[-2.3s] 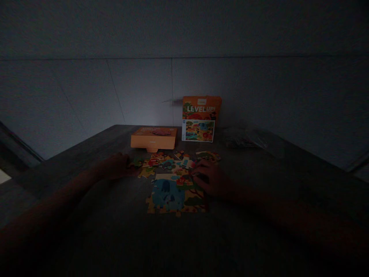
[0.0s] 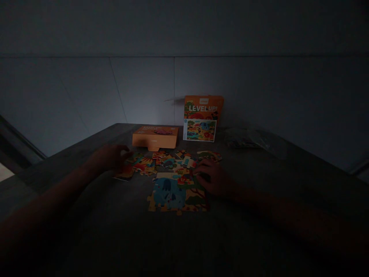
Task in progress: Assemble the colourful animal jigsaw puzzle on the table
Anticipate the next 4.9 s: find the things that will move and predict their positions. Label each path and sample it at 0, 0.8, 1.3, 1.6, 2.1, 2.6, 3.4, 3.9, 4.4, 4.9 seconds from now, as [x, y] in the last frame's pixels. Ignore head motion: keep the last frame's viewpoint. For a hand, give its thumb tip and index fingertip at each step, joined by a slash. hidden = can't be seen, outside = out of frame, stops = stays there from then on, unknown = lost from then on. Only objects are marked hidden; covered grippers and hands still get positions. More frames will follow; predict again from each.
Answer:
joined puzzle pieces with lion picture: [186, 177] [186, 178] [186, 177] [185, 178] [183, 175] [185, 175] [184, 177] [185, 177] [192, 190] [195, 206]
left hand: [132, 153]/[128, 155] [139, 163]/[142, 161] [140, 163]/[144, 161] [160, 176]/[161, 171] [181, 189]/[176, 172] [176, 182]/[183, 165] [176, 182]/[181, 169] [175, 182]/[183, 168] [182, 197]/[190, 181] [183, 223]/[195, 193]
right hand: [199, 176]/[192, 175] [196, 179]/[192, 177] [193, 179]/[190, 175] [190, 183]/[188, 173] [191, 183]/[189, 167] [192, 183]/[186, 168] [196, 173]/[192, 172] [195, 174]/[191, 172] [195, 179]/[198, 179] [195, 190]/[201, 192]

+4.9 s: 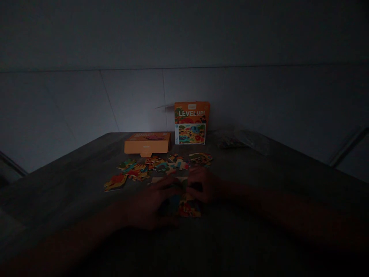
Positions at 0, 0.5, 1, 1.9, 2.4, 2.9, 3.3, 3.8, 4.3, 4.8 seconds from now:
joined puzzle pieces with lion picture: [188, 205] [190, 205] [190, 213] [194, 232] [194, 228] stops
left hand: [176, 223]/[187, 192] [181, 218]/[187, 194] [174, 226]/[189, 194] [177, 225]/[191, 212] [177, 224]/[195, 212] [176, 224]/[192, 213] [175, 227]/[191, 223] [173, 225]/[189, 224] [173, 227]/[190, 222] [173, 230]/[194, 214]
right hand: [187, 189]/[193, 191] [203, 225]/[195, 193] [207, 234]/[197, 213] [212, 253]/[198, 231] [210, 246]/[195, 230] [210, 249]/[197, 230] [210, 249]/[198, 229] [212, 252]/[197, 229] [215, 252]/[199, 228] [218, 201]/[212, 170]

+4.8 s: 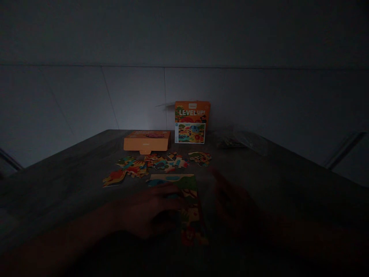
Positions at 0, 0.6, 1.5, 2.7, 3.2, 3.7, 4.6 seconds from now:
orange-red edge puzzle piece: [115, 178] [115, 178] hidden [112, 186] [171, 176] [182, 163] hidden
left hand: [171, 227]/[193, 212] [175, 226]/[189, 222] [139, 204]/[129, 208] [118, 193]/[108, 188] [171, 179]/[166, 181] [145, 169]/[135, 171] [157, 161]/[153, 159]
right hand: [217, 200]/[211, 169] [212, 218]/[199, 222] [214, 217]/[200, 221] [214, 217]/[201, 222] [178, 180]/[178, 176] [185, 162]/[185, 159] [175, 170]/[177, 171]

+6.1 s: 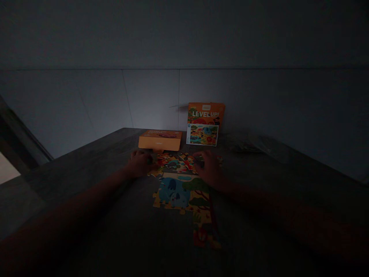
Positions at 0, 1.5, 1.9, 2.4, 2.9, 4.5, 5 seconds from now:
orange and yellow striped puzzle piece: [159, 156] [167, 157] stops
red and yellow animal puzzle piece: [152, 166] [176, 174] [175, 179] [178, 182] [177, 182] [177, 186] [177, 186]
left hand: [160, 165]/[152, 164] [172, 181]/[170, 176] [170, 181]/[176, 180] [170, 187]/[172, 185] [169, 185]/[171, 182] [175, 180]/[179, 177] [176, 181]/[180, 183]
right hand: [197, 164]/[194, 156] [185, 180]/[182, 178] [186, 179]/[182, 175] [186, 180]/[182, 176] [183, 191]/[179, 178] [160, 192]/[155, 174] [91, 241]/[89, 210]

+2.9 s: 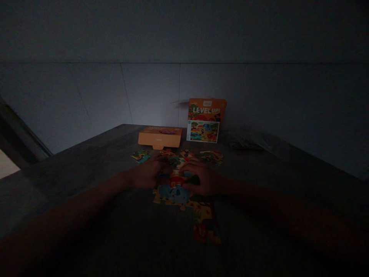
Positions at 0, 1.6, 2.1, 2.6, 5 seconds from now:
red and yellow animal puzzle piece: [177, 178] [177, 182] [178, 183] [178, 183] [193, 158]
left hand: [169, 181]/[171, 179] [176, 176]/[180, 174] [176, 177]/[180, 179] [176, 173]/[179, 174] unknown
right hand: [183, 188]/[179, 175] [160, 189]/[155, 171] [91, 236]/[89, 205] [170, 173]/[169, 171] [201, 159]/[203, 166]

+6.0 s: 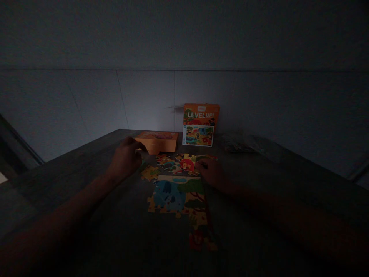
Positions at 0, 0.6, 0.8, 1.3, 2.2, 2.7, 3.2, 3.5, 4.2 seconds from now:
red and yellow animal puzzle piece: [188, 163] [187, 163] [187, 161] [181, 170] [190, 160] [190, 166] [186, 166] stops
yellow puzzle piece with green plant: [150, 173] [150, 174] [151, 174] [151, 174] [148, 174] [160, 167] [173, 184] stops
left hand: [145, 154]/[147, 150] [155, 176]/[155, 167] [154, 177]/[154, 168] [156, 180]/[149, 170] [147, 182]/[150, 168] [161, 159]/[153, 163] [170, 175]/[173, 171] [169, 177]/[171, 175] [164, 186]/[165, 183]
right hand: [196, 164]/[199, 171] [195, 164]/[197, 171] [194, 163]/[194, 168] [189, 171]/[190, 175] [197, 160]/[196, 166] [191, 163]/[197, 171] [183, 189]/[182, 179] [185, 181]/[187, 176] [184, 187]/[184, 183]

